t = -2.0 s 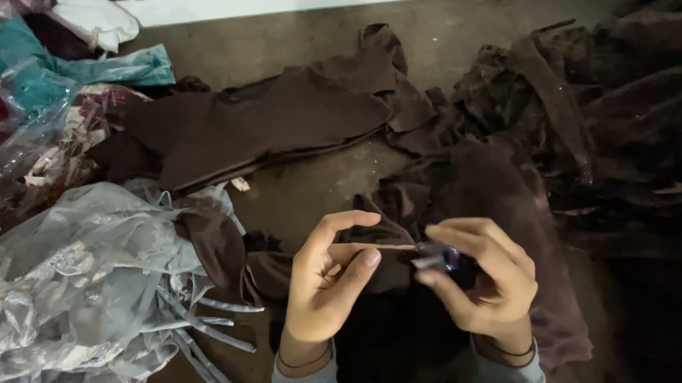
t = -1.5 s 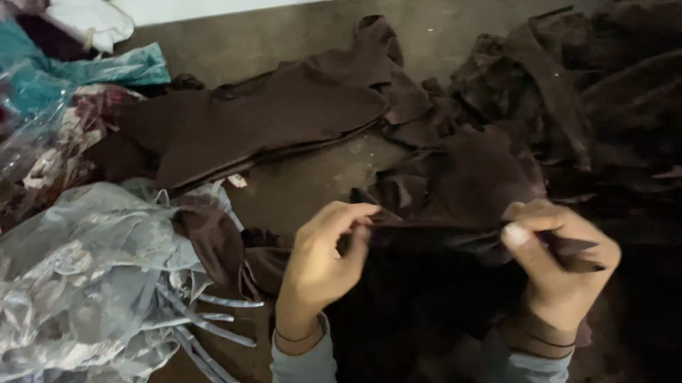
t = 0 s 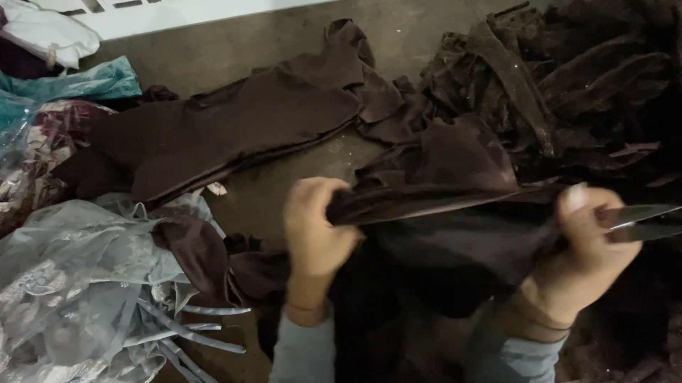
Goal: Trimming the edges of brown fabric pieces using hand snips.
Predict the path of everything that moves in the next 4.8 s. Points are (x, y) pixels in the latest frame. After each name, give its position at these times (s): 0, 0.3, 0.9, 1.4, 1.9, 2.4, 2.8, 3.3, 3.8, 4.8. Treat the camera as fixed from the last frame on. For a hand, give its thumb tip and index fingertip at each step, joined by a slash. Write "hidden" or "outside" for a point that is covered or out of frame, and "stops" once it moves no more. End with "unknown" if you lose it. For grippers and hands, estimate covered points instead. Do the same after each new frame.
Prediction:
metal thread snips with dark handle: (631, 223) (669, 208) (645, 200) (647, 196) (621, 189) (511, 212) (412, 233) (405, 234) stops
dark brown fabric piece: (448, 243) (452, 236) (439, 233) (433, 229) (427, 233) (354, 267) (362, 272) (364, 272) (364, 273) (371, 274)
left hand: (350, 226)/(347, 191) (308, 226)/(299, 204) (263, 193)/(274, 215) (262, 203)/(283, 214) (309, 211)/(298, 232) (318, 220)/(297, 245) (330, 227)/(307, 250) (339, 230)/(316, 250) (341, 229)/(322, 249) (357, 236)/(341, 241)
right hand: (567, 195)/(572, 204) (646, 164)/(629, 218) (607, 167)/(596, 188) (615, 162)/(610, 190) (590, 150)/(598, 157) (471, 195)/(468, 151) (408, 233)/(408, 218) (410, 236)/(406, 225) stops

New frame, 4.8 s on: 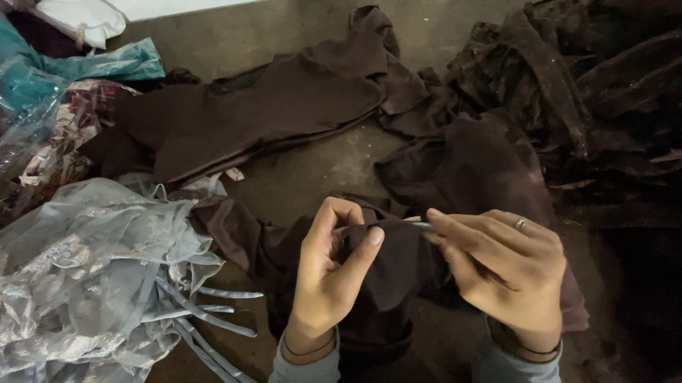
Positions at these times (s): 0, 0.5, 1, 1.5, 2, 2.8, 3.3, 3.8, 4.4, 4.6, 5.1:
metal thread snips with dark handle: (428, 229) (441, 237) (439, 237) (434, 236) (488, 237) (509, 224) (480, 227) (458, 233) (463, 234) (455, 232) (465, 235)
dark brown fabric piece: (391, 271) (390, 273) (389, 276) (393, 277) (409, 274) (418, 266) (399, 261) (400, 263) (403, 264) stops
left hand: (379, 231)/(362, 235) (383, 227)/(395, 225) (387, 231)/(409, 224) (396, 235)/(420, 224) (412, 234)/(420, 224) (371, 224)/(380, 231) (365, 211)/(374, 208) (361, 212)/(372, 210) (366, 216)/(379, 218) (368, 218)/(380, 219) (372, 223)/(379, 217)
right hand: (440, 234)/(434, 224) (435, 235)/(436, 220) (432, 236)/(434, 220) (442, 239)/(436, 230) (435, 231)/(445, 245) (464, 218)/(457, 210) (454, 240)/(468, 212) (436, 242)/(452, 225) (441, 240)/(457, 227) (449, 239)/(458, 231) (448, 237)/(461, 229)

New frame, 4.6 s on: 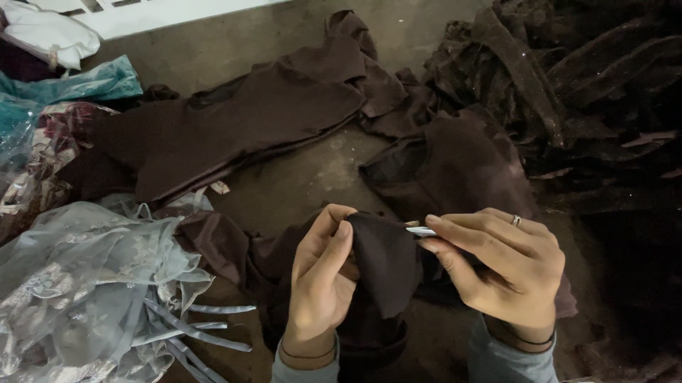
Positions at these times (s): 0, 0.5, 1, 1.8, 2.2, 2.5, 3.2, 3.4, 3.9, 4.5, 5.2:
metal thread snips with dark handle: (430, 232) (440, 234) (431, 232) (456, 220) (464, 239) (473, 228) (497, 226) (497, 228) (491, 231) (444, 205) (430, 245)
dark brown fabric piece: (385, 267) (387, 267) (393, 272) (395, 272) (386, 269) (399, 265) (404, 261) (404, 260) (405, 264) (388, 259) (382, 279)
left hand: (346, 224)/(358, 224) (350, 228)/(358, 222) (368, 236)/(379, 237) (369, 238)/(377, 238) (348, 231)/(363, 231) (366, 234)/(381, 228) (355, 227)/(361, 218) (352, 219)/(354, 209) (372, 233)/(381, 229) (355, 224)/(358, 222) (364, 240)/(359, 237)
right hand: (425, 238)/(433, 231) (424, 237)/(435, 228) (420, 239)/(431, 231) (426, 223)/(422, 192) (406, 261)/(417, 221) (421, 225)/(432, 237) (450, 223)/(460, 226) (450, 226)/(456, 224) (443, 225)/(449, 221) (415, 217)/(415, 173) (420, 250)/(416, 229)

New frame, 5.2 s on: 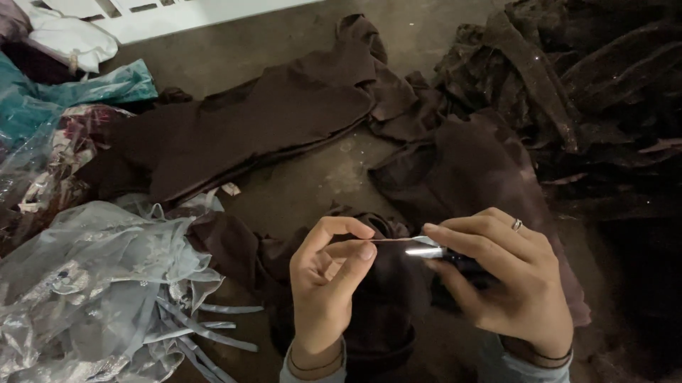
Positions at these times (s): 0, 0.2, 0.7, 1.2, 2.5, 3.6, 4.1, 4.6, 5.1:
metal thread snips with dark handle: (440, 251) (442, 255) (428, 255) (442, 240) (437, 259) (433, 252) (424, 253) (422, 250) (466, 244)
left hand: (374, 244)/(369, 242) (377, 245)/(375, 241) (382, 251)/(380, 244) (376, 249)/(376, 241) (372, 249)/(373, 235) (375, 250)/(375, 233) (389, 255)/(388, 235) (389, 256)/(391, 238) (389, 252)/(395, 233)
right hand: (430, 256)/(427, 235) (428, 260)/(426, 239) (431, 262)/(430, 250) (445, 243)/(448, 239) (432, 264)/(437, 253) (433, 258)/(436, 247) (431, 259)/(433, 252) (437, 262)/(431, 257) (447, 252)/(449, 212)

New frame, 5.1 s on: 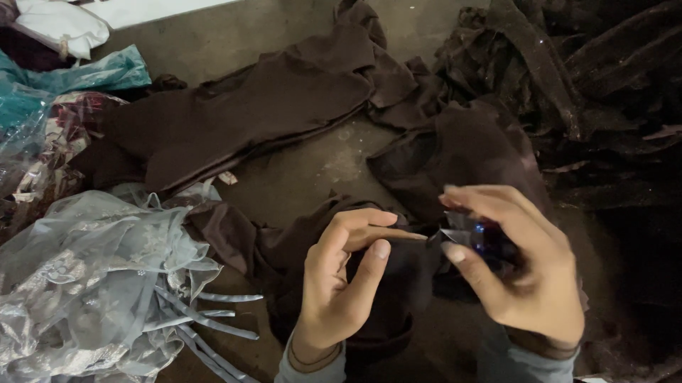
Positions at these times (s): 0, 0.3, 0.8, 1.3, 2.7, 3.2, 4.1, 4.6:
metal thread snips with dark handle: (467, 233) (468, 235) (503, 221) (475, 204) (442, 215) (443, 228) stops
dark brown fabric piece: (400, 282) (411, 274) (390, 259) (395, 239) (386, 241) (389, 250) stops
left hand: (387, 242)/(394, 222) (396, 239)/(392, 205) (311, 235)/(317, 249) (348, 209)/(328, 231) (343, 223)/(320, 235) (350, 234)/(326, 244) stops
right hand: (447, 242)/(449, 200) (420, 241)/(430, 243) (452, 218)/(461, 225) (437, 200)/(433, 210) (424, 222)/(433, 203) (428, 237)/(436, 216) stops

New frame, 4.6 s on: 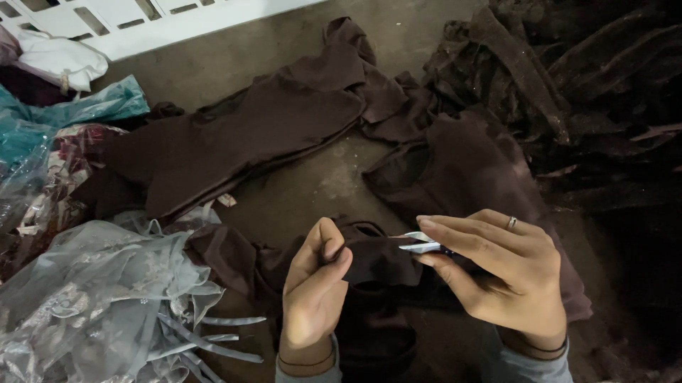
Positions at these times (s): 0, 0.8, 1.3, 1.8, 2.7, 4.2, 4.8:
left hand: (345, 253)/(320, 264) (341, 254)/(318, 262) (341, 253)/(318, 263) (344, 252)/(319, 260) (351, 240)/(331, 249) (344, 243)/(320, 252) (344, 245)/(319, 253)
right hand: (420, 253)/(425, 234) (418, 255)/(425, 236) (425, 252)/(426, 243) (426, 255)/(426, 243) (422, 256)/(427, 232) (422, 257)/(427, 238) (420, 259)/(427, 251)

